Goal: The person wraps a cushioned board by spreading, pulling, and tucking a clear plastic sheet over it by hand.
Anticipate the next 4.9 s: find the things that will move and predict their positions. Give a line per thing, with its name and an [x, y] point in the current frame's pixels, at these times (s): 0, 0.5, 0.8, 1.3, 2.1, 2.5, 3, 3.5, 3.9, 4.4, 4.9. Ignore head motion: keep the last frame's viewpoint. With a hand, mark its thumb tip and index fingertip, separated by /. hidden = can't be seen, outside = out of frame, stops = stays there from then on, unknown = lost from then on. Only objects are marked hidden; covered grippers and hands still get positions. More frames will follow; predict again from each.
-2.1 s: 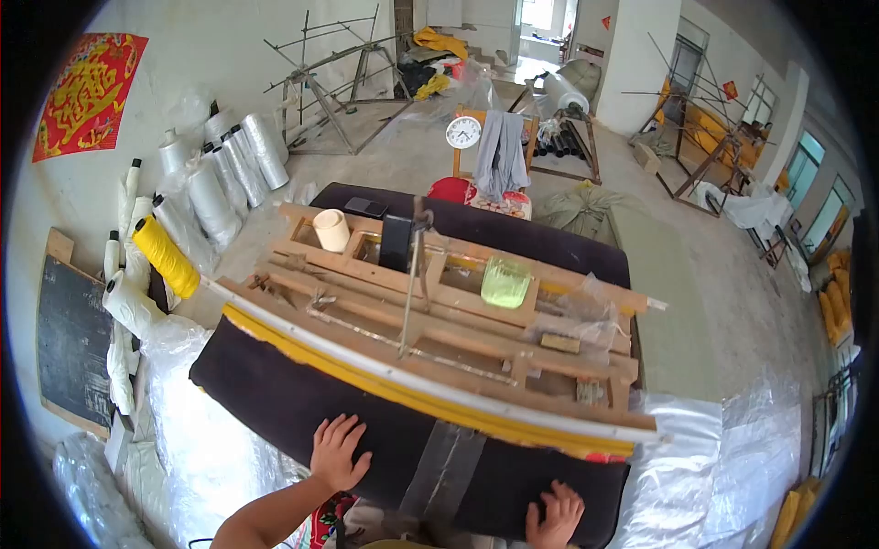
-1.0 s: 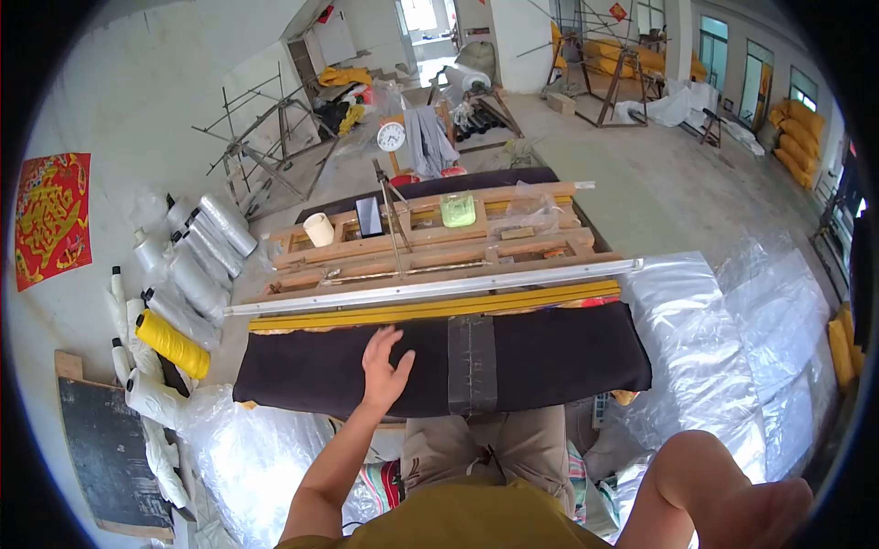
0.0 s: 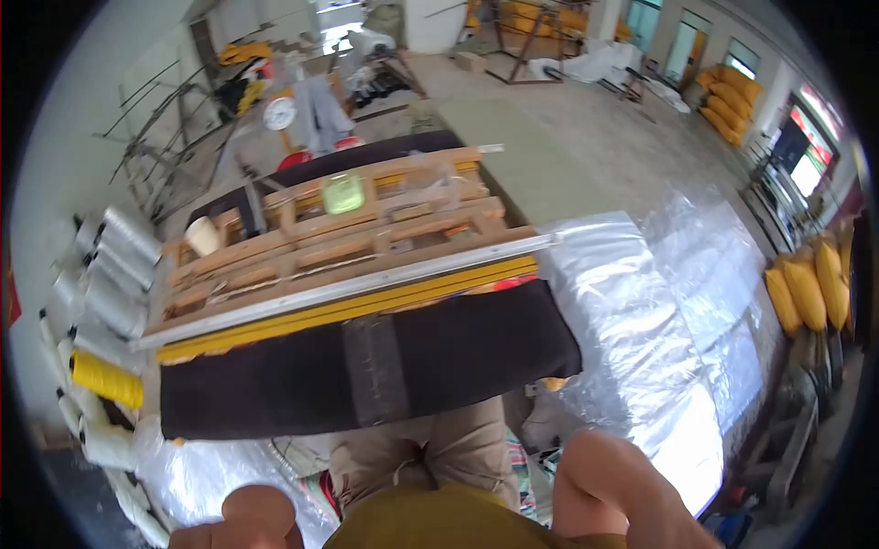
clear plastic sheet: [635, 336] [638, 330] [643, 326] [653, 329] [424, 376] [353, 391] [323, 416] [318, 374] [372, 383] [371, 384] [389, 391]
left hand: outside [363, 395]/[348, 373] [365, 396]/[350, 374] [504, 392]/[509, 343] [248, 373]/[244, 372] [233, 385]/[242, 382] [207, 457]/[209, 459] [229, 377]/[210, 364] stops
right hand: outside [636, 377]/[635, 376] [637, 374]/[645, 363] [556, 360]/[554, 349] [438, 475]/[435, 463] [487, 336]/[498, 332] [489, 331]/[498, 305] [491, 327]/[499, 302] outside/[463, 488] unknown

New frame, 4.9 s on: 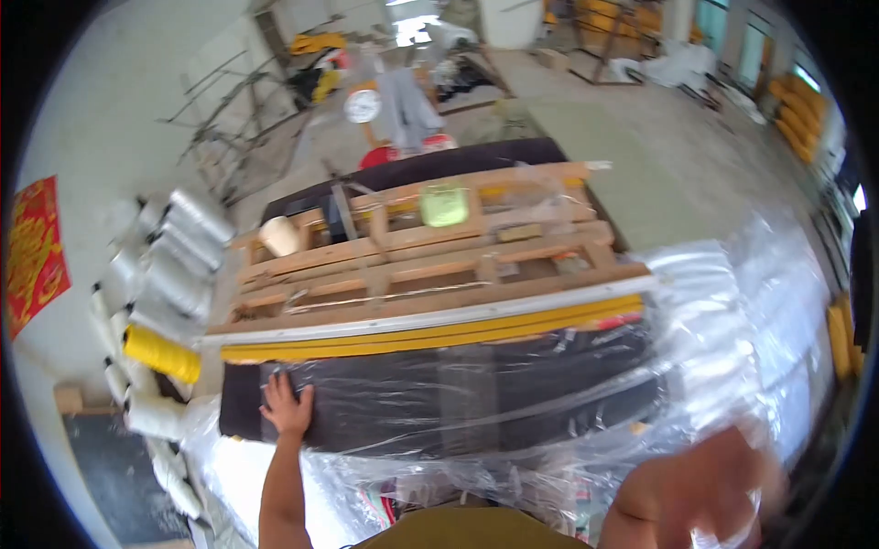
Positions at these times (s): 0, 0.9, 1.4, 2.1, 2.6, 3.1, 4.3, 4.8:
clear plastic sheet: [474, 419] [651, 444] [659, 462] [672, 446] [661, 443] [651, 448] [603, 450] [574, 463]
left hand: [310, 391]/[281, 375] [384, 415]/[370, 390] [433, 430]/[434, 410] [457, 439]/[458, 424] [455, 439]/[456, 424] [422, 441]/[424, 431] [572, 463]/[576, 466] [549, 502]/[558, 494]
right hand: [695, 475]/[711, 452] [662, 517]/[676, 520] [644, 548]/outside [701, 485]/[703, 485] [634, 496]/[639, 487] [657, 521]/[655, 517] [584, 488]/[592, 489] [535, 501]/[534, 489]

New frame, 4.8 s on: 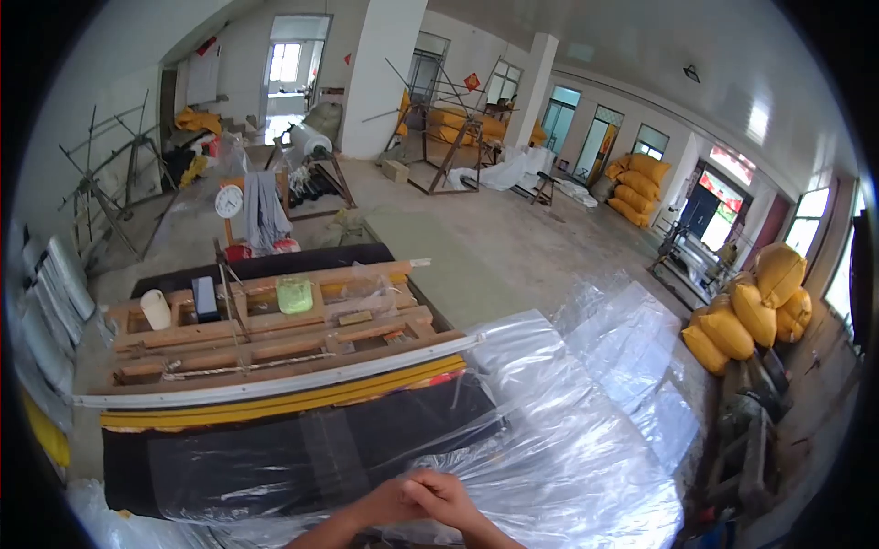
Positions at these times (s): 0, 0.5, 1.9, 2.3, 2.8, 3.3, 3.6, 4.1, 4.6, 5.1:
clear plastic sheet: [433, 460] [392, 481] [294, 487] [292, 489] [320, 477] [343, 480] [337, 490] [291, 467] [284, 458] [313, 468]
left hand: [429, 501]/[434, 497] [237, 449]/[247, 444] [155, 472]/[149, 468] [184, 461]/[168, 448] [141, 455]/[135, 455] [125, 458]/[121, 456] [120, 499]/[119, 496] [138, 420]/[136, 423] [141, 418]/[135, 419] [164, 444]/[155, 438]
right hand: [413, 491]/[407, 481] [458, 475]/[461, 474] [457, 420]/[460, 399] [453, 419]/[461, 396] [417, 447]/[417, 424] [429, 422]/[439, 400] [429, 414]/[429, 404] [443, 366]/[449, 366] [451, 345]/[460, 349] [437, 385]/[437, 375]

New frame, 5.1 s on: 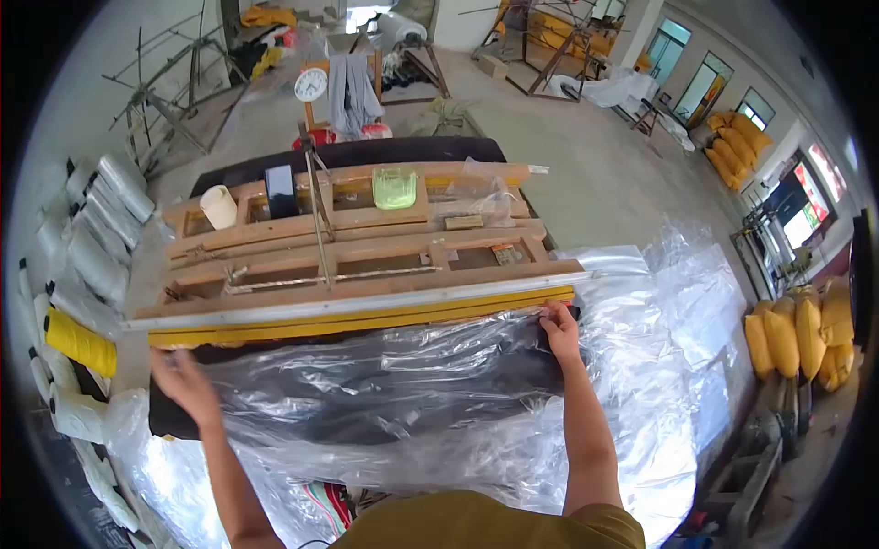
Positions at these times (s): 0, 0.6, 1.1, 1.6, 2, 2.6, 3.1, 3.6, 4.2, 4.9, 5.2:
clear plastic sheet: [398, 405] [500, 448] [443, 429] [444, 428] [418, 428] [338, 446] [337, 449] [339, 446] [396, 432] [445, 413] [426, 413]
left hand: [221, 376]/[209, 368] [449, 409]/[444, 401] [209, 386]/[207, 385] [211, 387]/[211, 387] [207, 391]/[208, 388] [209, 396]/[204, 398] [207, 390]/[208, 389] [207, 388]/[207, 390] [213, 392]/[212, 390] [174, 402]/[174, 404] [170, 400]/[168, 401]
right hand: [545, 318]/[547, 306] [510, 375]/[512, 363] [485, 363]/[494, 350] [475, 481]/[466, 468] [438, 466]/[436, 456] [372, 490]/[367, 484] [323, 441]/[320, 435] [349, 492]/[348, 489] [496, 461]/[495, 449] [559, 349]/[572, 330] [544, 347]/[559, 324]

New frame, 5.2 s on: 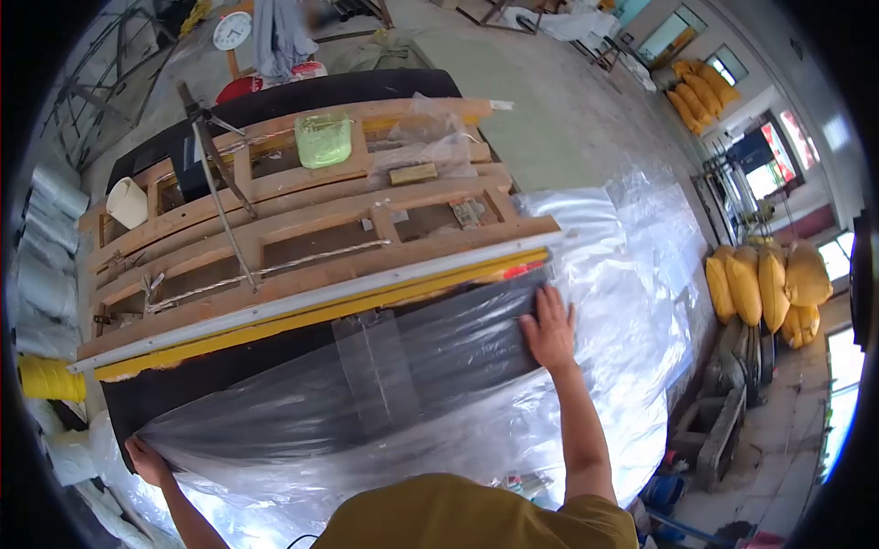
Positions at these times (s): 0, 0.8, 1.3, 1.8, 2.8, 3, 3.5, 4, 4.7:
clear plastic sheet: [391, 412] [356, 445] [319, 411] [355, 405] [450, 442] [396, 439] [400, 436] [390, 434] [297, 458]
left hand: [133, 436]/[132, 436] [149, 491]/[146, 484] [134, 363]/[130, 369] [130, 398]/[125, 396] [288, 444]/[286, 444] [147, 436]/[148, 437] [124, 438]/[124, 440] [99, 458]/[95, 455] [101, 466]/[96, 464]
right hand: [519, 323]/[534, 295] [514, 291]/[512, 281] [541, 246]/[547, 254] [532, 269]/[544, 246] [542, 344]/[556, 326] [457, 411]/[462, 372] [535, 356]/[549, 332] [514, 355]/[532, 325] [550, 270]/[557, 258]

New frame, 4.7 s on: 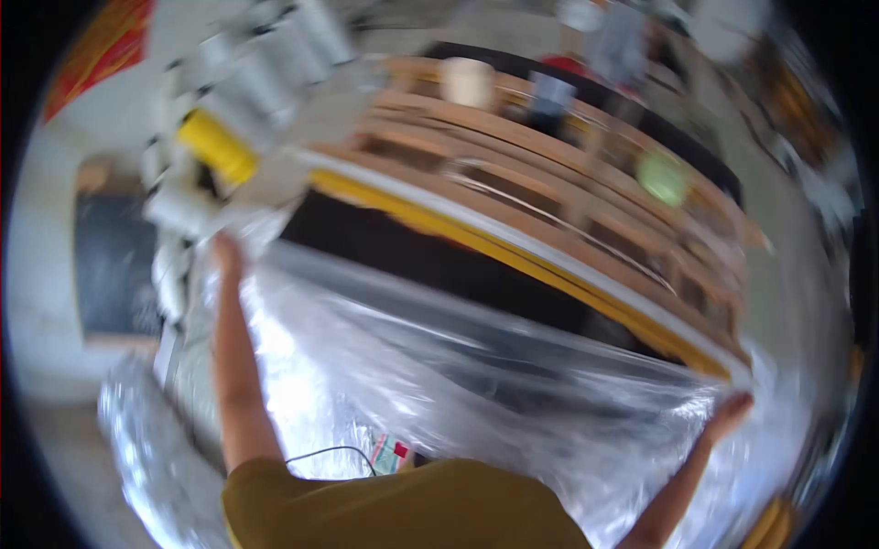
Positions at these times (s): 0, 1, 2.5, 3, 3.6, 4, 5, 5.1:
clear plastic sheet: [474, 384] [524, 351] [577, 471] [572, 437] [601, 467] [566, 420] [562, 397] [563, 395]
left hand: [230, 235]/[225, 229] [303, 185]/[295, 180] [450, 289]/[455, 300] [477, 261]/[481, 265] [339, 225]/[332, 224] [321, 227]/[316, 231] [290, 229]/[285, 232] [286, 228]/[281, 230]
right hand: [724, 396]/[732, 391] [737, 396]/[749, 390] [669, 452]/[685, 444] [518, 421]/[504, 408] [744, 546]/[747, 548] [672, 517]/[671, 515] [705, 453]/[715, 447] [701, 441]/[714, 433]

